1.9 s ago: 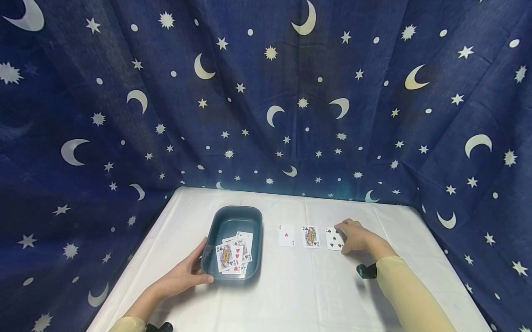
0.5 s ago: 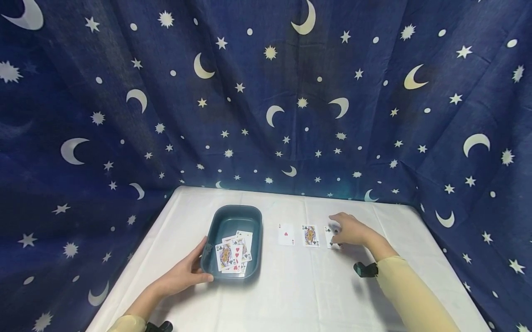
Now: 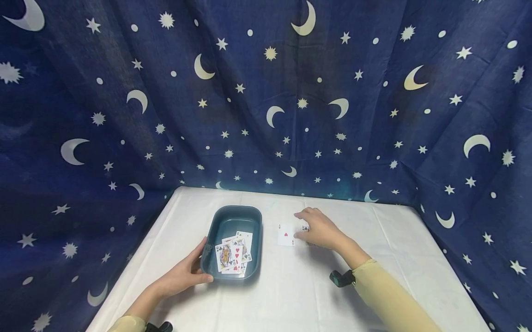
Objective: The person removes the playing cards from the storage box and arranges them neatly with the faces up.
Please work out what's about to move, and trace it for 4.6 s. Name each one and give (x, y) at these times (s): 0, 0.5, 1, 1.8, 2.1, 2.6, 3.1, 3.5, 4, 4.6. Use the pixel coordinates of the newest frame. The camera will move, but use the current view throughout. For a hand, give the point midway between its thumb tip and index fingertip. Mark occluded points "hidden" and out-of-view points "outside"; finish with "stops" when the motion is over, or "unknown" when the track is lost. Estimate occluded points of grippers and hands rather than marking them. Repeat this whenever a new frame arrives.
black queen playing card: (225, 256) (225, 256) (225, 256) (226, 255) (226, 256) (226, 256) (226, 256) (226, 256) (226, 256) (229, 246)
right hand: (296, 226) (253, 238) (235, 248) (231, 257) (230, 257) (230, 258) (230, 258) (230, 258) (230, 257) (233, 249)

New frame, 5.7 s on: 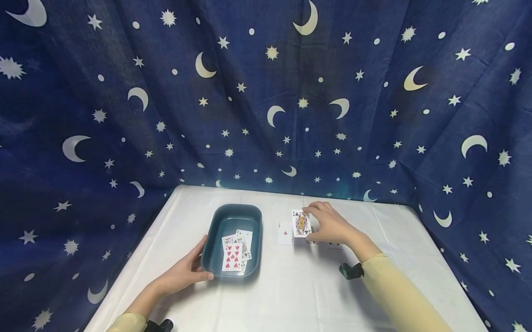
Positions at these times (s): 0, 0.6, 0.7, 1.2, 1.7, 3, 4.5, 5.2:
black queen playing card: (302, 223) (335, 231) (340, 234) (354, 237) (359, 238) (359, 239) hidden (359, 240)
right hand: (306, 224) (340, 233) (345, 236) (359, 240) (365, 241) (366, 242) (330, 225) (273, 235)

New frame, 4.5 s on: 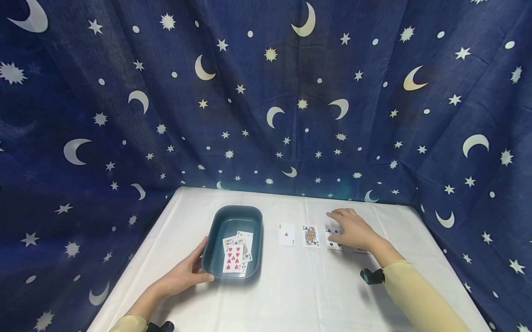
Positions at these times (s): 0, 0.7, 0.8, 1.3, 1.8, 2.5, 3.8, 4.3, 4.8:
nine of hearts playing card: (233, 259) (233, 259) (233, 259) (233, 259) (232, 258) (232, 258) (231, 255) (253, 235) (317, 230)
right hand: (331, 226) (274, 236) (266, 238) (240, 253) (237, 263) (239, 263) (236, 257) (258, 236) (322, 231)

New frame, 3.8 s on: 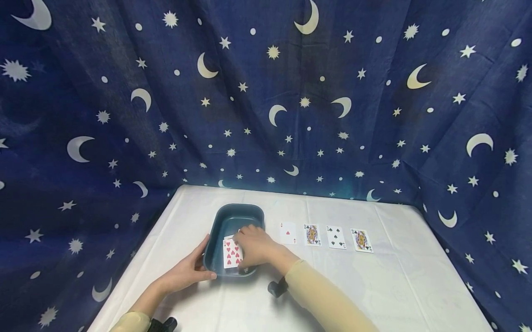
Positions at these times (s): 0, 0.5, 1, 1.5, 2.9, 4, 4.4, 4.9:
nine of hearts playing card: (233, 253) (255, 233) (319, 229) (372, 235) (387, 243) stops
right hand: (237, 256) (260, 234) (324, 230) (377, 238) (394, 246) (395, 244) (380, 231) (324, 221)

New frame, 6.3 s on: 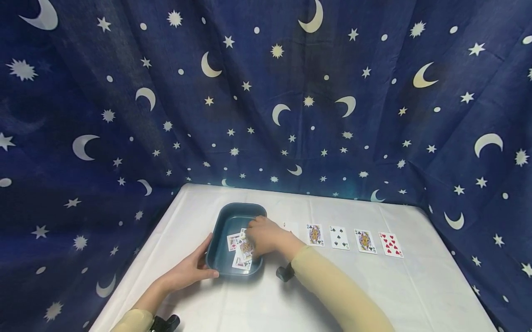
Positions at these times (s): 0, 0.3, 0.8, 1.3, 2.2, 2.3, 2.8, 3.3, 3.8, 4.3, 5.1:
black king playing card: (246, 247) (247, 247) (246, 246) (246, 246) (241, 247) (241, 247) (242, 246) (241, 246) (240, 235) (271, 224) (293, 261)
right hand: (251, 249) (253, 251) (252, 248) (252, 249) (248, 250) (248, 251) (248, 250) (247, 248) (246, 238) (278, 228) (300, 264)

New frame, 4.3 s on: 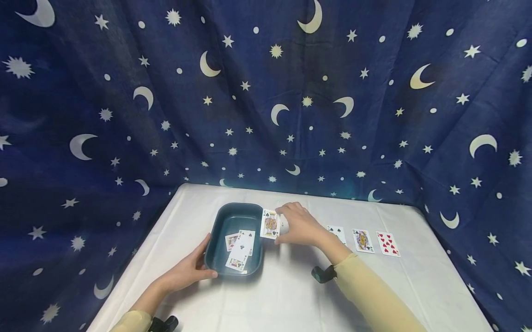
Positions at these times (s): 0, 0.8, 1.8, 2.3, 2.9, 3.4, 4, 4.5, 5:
black king playing card: (270, 224) (292, 260) (289, 264) (289, 265) (289, 265) (288, 266) (288, 266) hidden hidden
right hand: (277, 227) (299, 263) (296, 267) (296, 267) (295, 267) (292, 253) (261, 242) (244, 249) (247, 251)

